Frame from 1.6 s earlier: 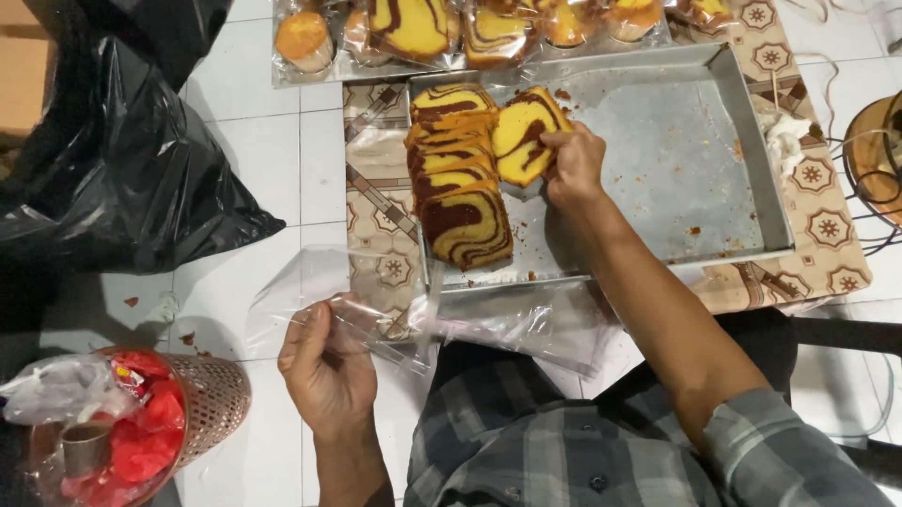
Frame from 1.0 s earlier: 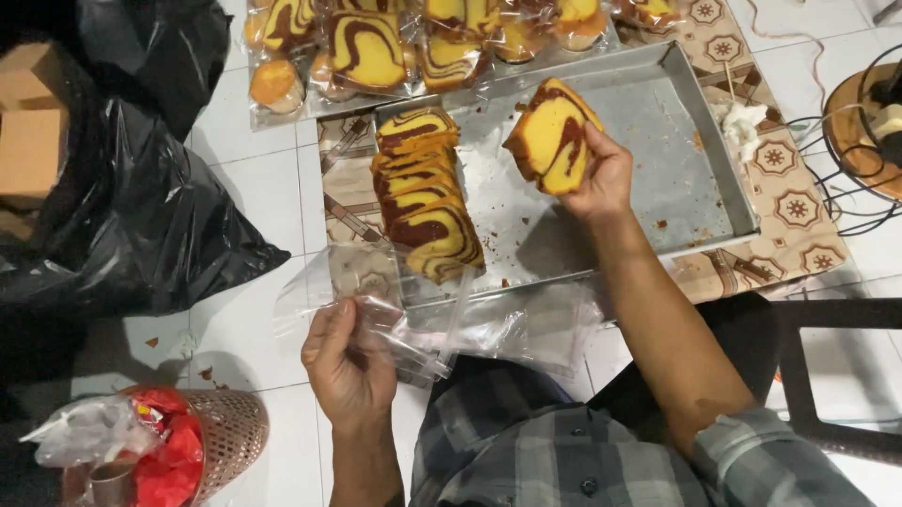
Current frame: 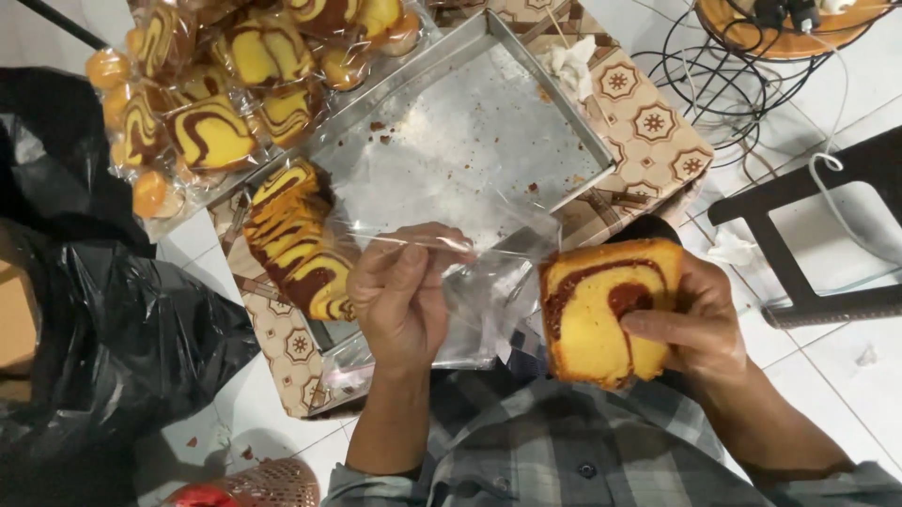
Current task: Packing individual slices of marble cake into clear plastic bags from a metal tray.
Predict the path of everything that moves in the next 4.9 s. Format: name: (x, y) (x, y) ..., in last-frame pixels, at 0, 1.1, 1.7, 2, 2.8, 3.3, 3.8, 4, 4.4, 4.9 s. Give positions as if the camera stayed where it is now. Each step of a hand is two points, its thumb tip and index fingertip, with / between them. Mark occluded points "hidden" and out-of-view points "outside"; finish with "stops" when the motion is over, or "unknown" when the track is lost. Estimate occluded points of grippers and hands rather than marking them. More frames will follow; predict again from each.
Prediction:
marble cake slice: (609, 313) (597, 320) (599, 306) (642, 328) (678, 356) (663, 330) (679, 316) (683, 311) (675, 289) (682, 304)
clear plastic bag: (451, 261) (576, 273) (589, 266) (635, 292) (668, 305) (652, 298) (651, 284) (661, 280) (690, 303) (680, 326)
left hand: (415, 255)/(423, 240) (545, 302)/(543, 209) (579, 292)/(555, 237) (609, 314)/(611, 253) (654, 341)/(650, 316) (645, 313)/(634, 308) (649, 368)/(660, 301) (658, 361)/(665, 288) (652, 326)/(640, 313) (664, 330)/(640, 255)
right hand: (630, 328)/(616, 268) (609, 319)/(602, 273) (629, 293)/(618, 243) (790, 334)/(762, 286) (744, 317)/(729, 322) (722, 342)/(712, 312) (707, 318)/(700, 299) (727, 307)/(710, 292) (751, 321)/(759, 265) (756, 313)/(754, 300)

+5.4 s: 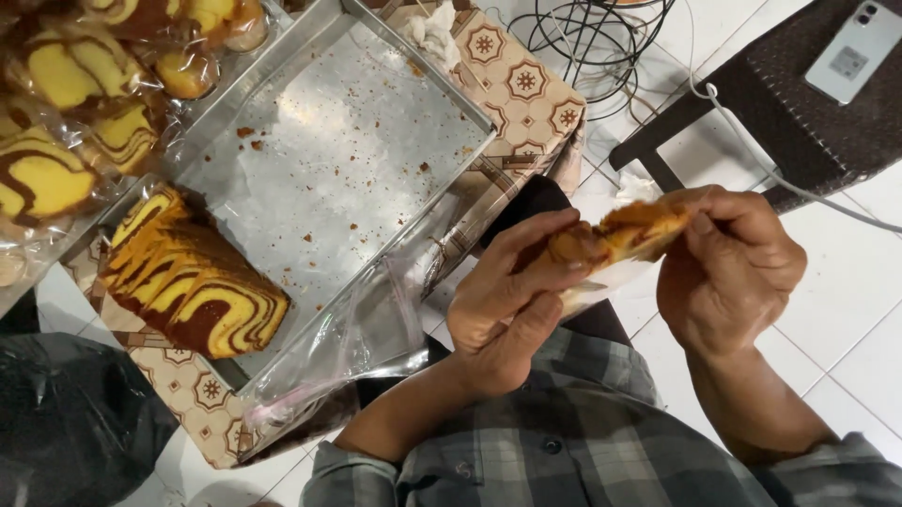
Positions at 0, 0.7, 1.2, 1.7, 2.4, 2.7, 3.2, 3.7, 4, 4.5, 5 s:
marble cake slice: (617, 237) (525, 246) hidden hidden hidden hidden hidden hidden hidden hidden hidden
clear plastic bag: (609, 261) (533, 225) hidden hidden hidden hidden hidden hidden hidden hidden hidden
left hand: (563, 296)/(589, 270) (587, 246)/(586, 224) (632, 304)/(640, 272) (474, 274)/(471, 253) (502, 192)/(504, 169) (480, 200)/(489, 180) (453, 222)/(455, 188) (441, 214)/(444, 184) (451, 224)/(449, 190) (406, 366)/(393, 357) (412, 336)/(405, 327)
right hand: (690, 222)/(690, 210) (616, 191)/(568, 198) (626, 230)/(580, 239) (701, 256)/(691, 251) (642, 233)/(636, 229) (554, 139)/(545, 120) (470, 133)/(469, 93) (461, 125)/(460, 96) (459, 127)/(450, 88) (436, 196)/(421, 179) (388, 275)/(375, 269)

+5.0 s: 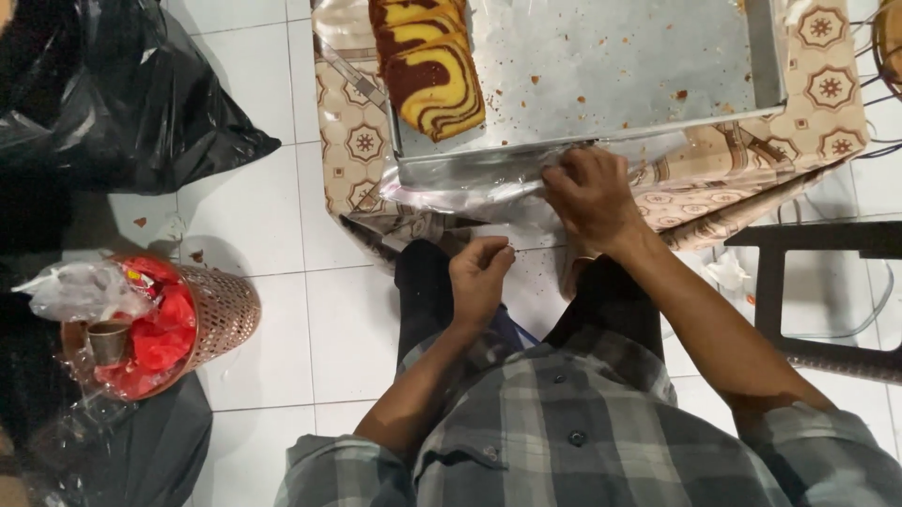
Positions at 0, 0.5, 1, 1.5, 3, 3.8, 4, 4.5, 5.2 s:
clear plastic bag: hidden hidden hidden (529, 200) (537, 209) (478, 259) (512, 236) (541, 266) (566, 264)
left hand: (510, 254)/(510, 242) (537, 250)/(541, 245) (532, 211)/(533, 218) (509, 202)/(521, 214) (482, 204)/(487, 213) (436, 191)/(449, 200) (468, 195)/(471, 196) (481, 225)/(484, 239) (535, 266)/(530, 264)
right hand: (547, 187)/(545, 174) (553, 171)/(556, 177) (545, 181)/(548, 181) (557, 174)/(566, 186) (607, 157)/(598, 153) (715, 17)/outside (684, 49)/(709, 22) (567, 234)/(538, 231) (638, 231)/(635, 210)

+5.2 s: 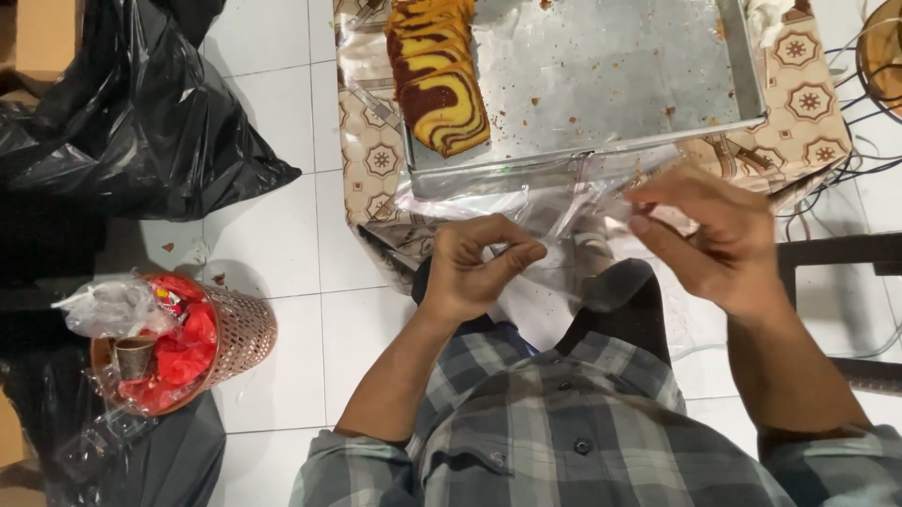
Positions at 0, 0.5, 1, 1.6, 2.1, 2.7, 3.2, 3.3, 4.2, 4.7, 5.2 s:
clear plastic bag: (571, 253) (584, 242) (589, 227) (430, 242) (423, 185) (557, 168) (536, 235) (535, 228) (576, 234) (583, 231) (495, 265)
left hand: (542, 254)/(537, 252) (547, 267)/(524, 273) (542, 262)/(523, 264) (396, 281)/(384, 277) (413, 222)/(409, 221) (524, 198)/(505, 200) (577, 256)/(556, 266) (569, 251)/(547, 262) (583, 250)/(566, 262) (588, 250)/(569, 247) (470, 268)/(484, 256)
right hand: (637, 226)/(634, 204) (602, 291)/(602, 247) (664, 263)/(715, 307) (524, 366)/(522, 366) (526, 349)/(517, 345) (657, 266)/(669, 198) (586, 269)/(559, 228) (582, 253)/(561, 216) (628, 272)/(628, 228) (612, 249)/(611, 238) (530, 293)/(523, 289)

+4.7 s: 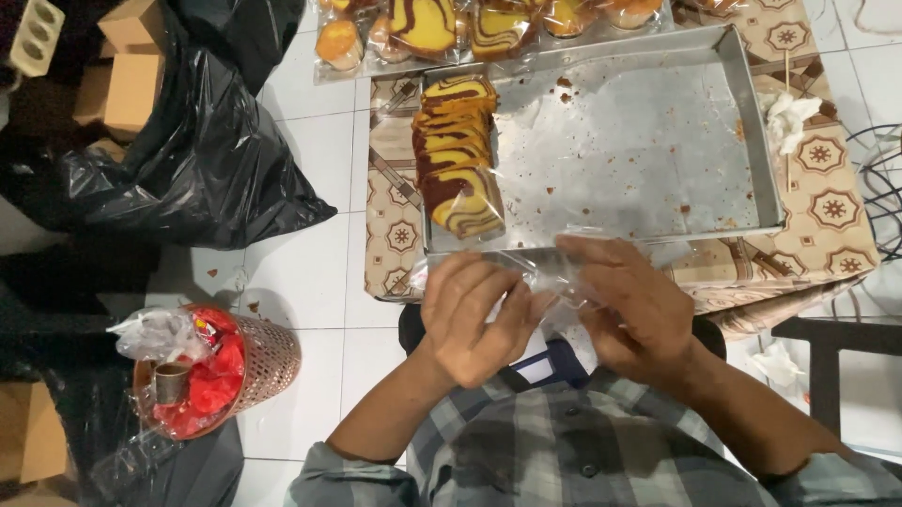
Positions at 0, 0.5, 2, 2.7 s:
clear plastic bag: (543, 275) (474, 297) (369, 302) (445, 273)
marble cake slice: (462, 201) (462, 201) (475, 205) (612, 158)
left hand: (545, 293)/(524, 290) (453, 298)/(470, 287) (335, 298)/(340, 303) (416, 254)/(420, 256)
right hand: (575, 293)/(570, 283) (499, 330)/(495, 325) (484, 206)/(481, 186) (635, 160)/(618, 138)

